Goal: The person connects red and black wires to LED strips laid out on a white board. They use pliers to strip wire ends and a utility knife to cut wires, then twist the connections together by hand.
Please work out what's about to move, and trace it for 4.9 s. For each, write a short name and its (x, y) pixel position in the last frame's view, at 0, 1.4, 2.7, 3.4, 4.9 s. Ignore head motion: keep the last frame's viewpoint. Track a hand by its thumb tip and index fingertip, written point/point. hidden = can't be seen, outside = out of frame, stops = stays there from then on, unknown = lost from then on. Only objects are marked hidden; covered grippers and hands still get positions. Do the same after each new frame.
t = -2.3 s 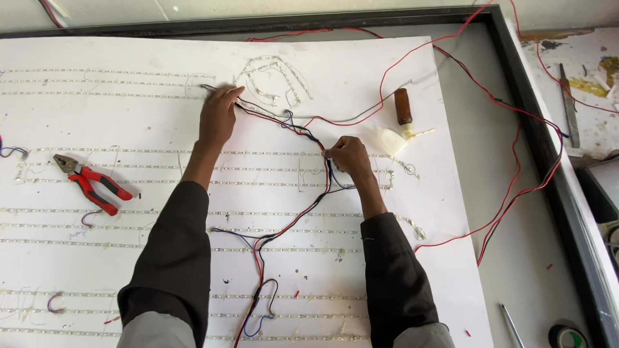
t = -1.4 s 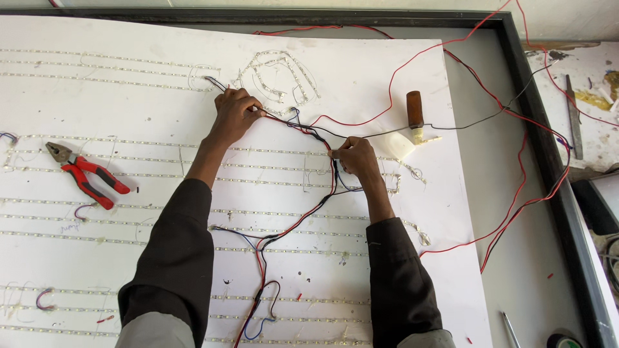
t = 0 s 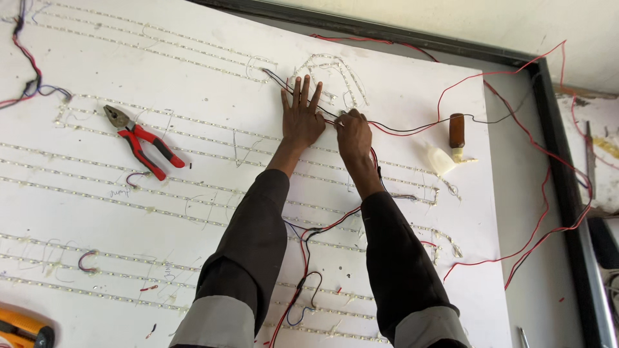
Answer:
white plastic glue bottle: (439, 160) (439, 160) (439, 160) (439, 160) (400, 139)
left hand: (325, 114)/(326, 77) (328, 118)/(329, 116) (333, 116)/(325, 115) (333, 115)/(326, 111) (338, 117)/(323, 114)
right hand: (334, 124)/(332, 121) (330, 127)/(327, 122) (344, 125)/(341, 126) (340, 133)/(337, 133) (392, 132)/(400, 137)

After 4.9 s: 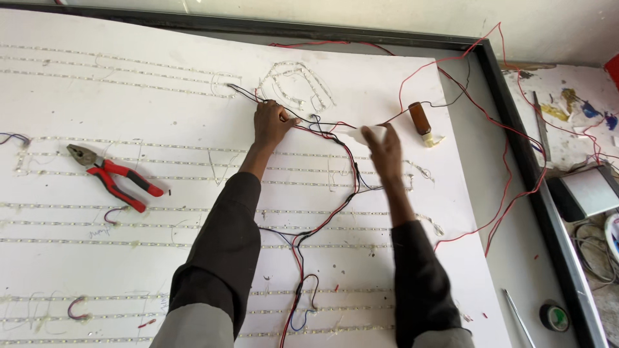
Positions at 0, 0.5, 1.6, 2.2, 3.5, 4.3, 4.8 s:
white plastic glue bottle: (369, 134) (326, 122) (332, 117) (321, 121) (469, 131) stops
brown spray bottle: (421, 121) (421, 121) (421, 121) (421, 121) (373, 118) (309, 121) (306, 119)
left hand: (308, 121)/(294, 121) (306, 125)/(300, 121) (299, 120)/(299, 118) (291, 119)/(301, 118) stops
right hand: (361, 128)/(370, 132) (312, 119)/(325, 122) (320, 111)/(330, 114) (308, 114)/(319, 117) (377, 109)/(368, 115) (295, 108)/(307, 140) (295, 107)/(307, 137)

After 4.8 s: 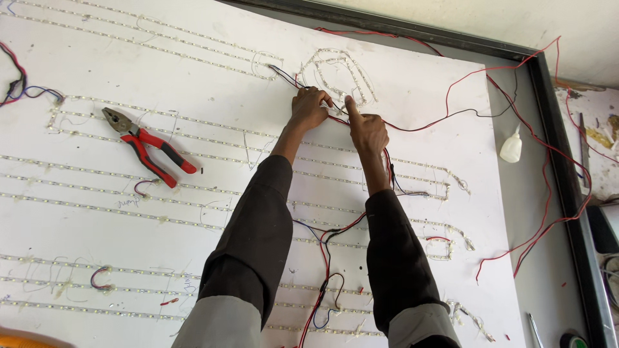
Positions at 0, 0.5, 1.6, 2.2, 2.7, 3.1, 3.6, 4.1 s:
brown spray bottle: (355, 112) (355, 112) (358, 114) (450, 154) stops
right hand: (342, 98)/(347, 131) (342, 98)/(349, 126) (343, 99)/(349, 120) (384, 124)/(388, 118) (344, 131)/(342, 122) stops

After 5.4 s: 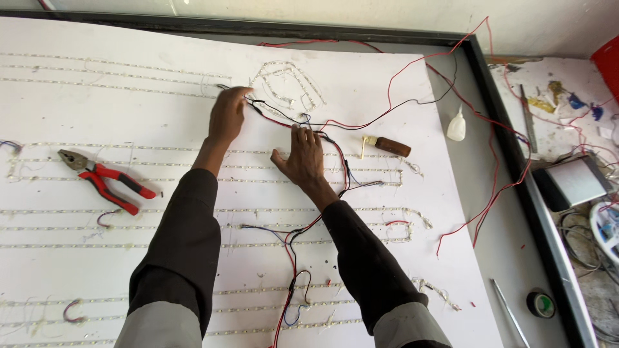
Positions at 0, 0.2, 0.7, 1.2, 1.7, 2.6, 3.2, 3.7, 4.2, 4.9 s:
white plastic glue bottle: (457, 127) (457, 127) (457, 127) (457, 127) (457, 127) (457, 127) (457, 127) (454, 124) (462, 134) (341, 106)
left hand: (249, 98)/(259, 83) (266, 105)/(276, 100) (265, 115)/(276, 110) (262, 123)/(277, 114) (268, 124)/(279, 115) (275, 124)/(285, 115) (275, 126)/(289, 116) (274, 124)/(285, 116) (269, 123)/(283, 115) (274, 123)/(282, 118)
right hand: (270, 154)/(294, 126) (269, 155)/(295, 128) (271, 151)/(293, 128) (285, 140)/(295, 115) (291, 135)/(296, 124) (306, 126)/(307, 125) (304, 127)/(308, 131) (440, 124)/(458, 117) (477, 121)/(493, 127) (368, 88)/(370, 82)

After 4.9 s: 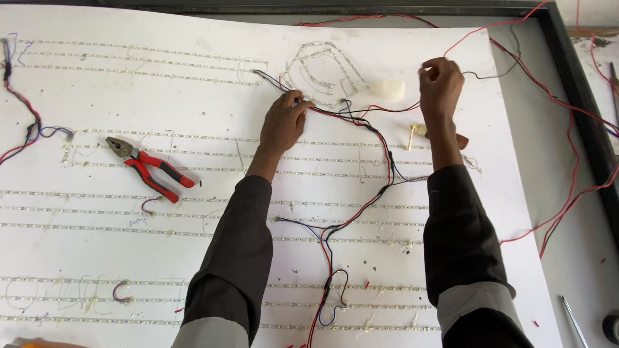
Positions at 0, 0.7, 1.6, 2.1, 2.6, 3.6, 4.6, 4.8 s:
white plastic glue bottle: (385, 91) (356, 86) (348, 92) (422, 84) (471, 114) stops
brown spray bottle: (453, 138) (453, 138) (453, 138) (453, 138) (425, 123) (330, 100) stops
left hand: (311, 110)/(320, 105) (309, 109)/(313, 103) (309, 108)/(312, 102) (296, 111)/(313, 98) (301, 112)/(314, 104) (298, 110)/(314, 105) stops
right hand: (419, 69)/(421, 62) (343, 78)/(353, 82) (336, 87)/(344, 88) (428, 66)/(432, 79) (415, 137)/(431, 131) (322, 83)/(325, 115) (327, 87)/(338, 114) (323, 87)/(336, 114)

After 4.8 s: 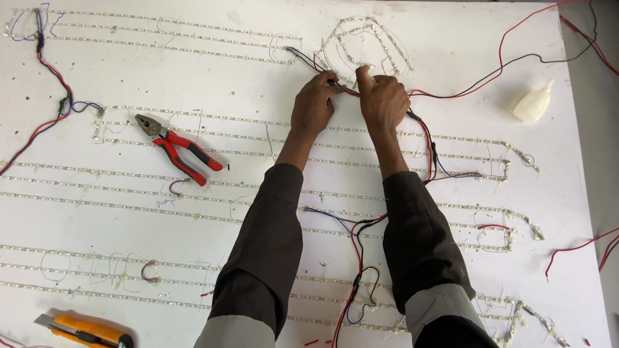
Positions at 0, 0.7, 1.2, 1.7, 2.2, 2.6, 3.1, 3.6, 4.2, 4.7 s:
brown spray bottle: (372, 82) (377, 81) (524, 125) (578, 181) stops
left hand: (330, 94)/(356, 82) (333, 91)/(358, 80) (335, 92)/(355, 82) (348, 95)/(355, 81) (354, 83)/(353, 81) stops
right hand: (365, 67)/(377, 98) (368, 59)/(382, 95) (524, 116)/(523, 124) (360, 112)/(365, 94) (350, 111)/(366, 94) (347, 112)/(364, 95) (344, 113)/(364, 93) (336, 122)/(365, 94) (338, 119)/(367, 94) (382, 94)/(383, 89)

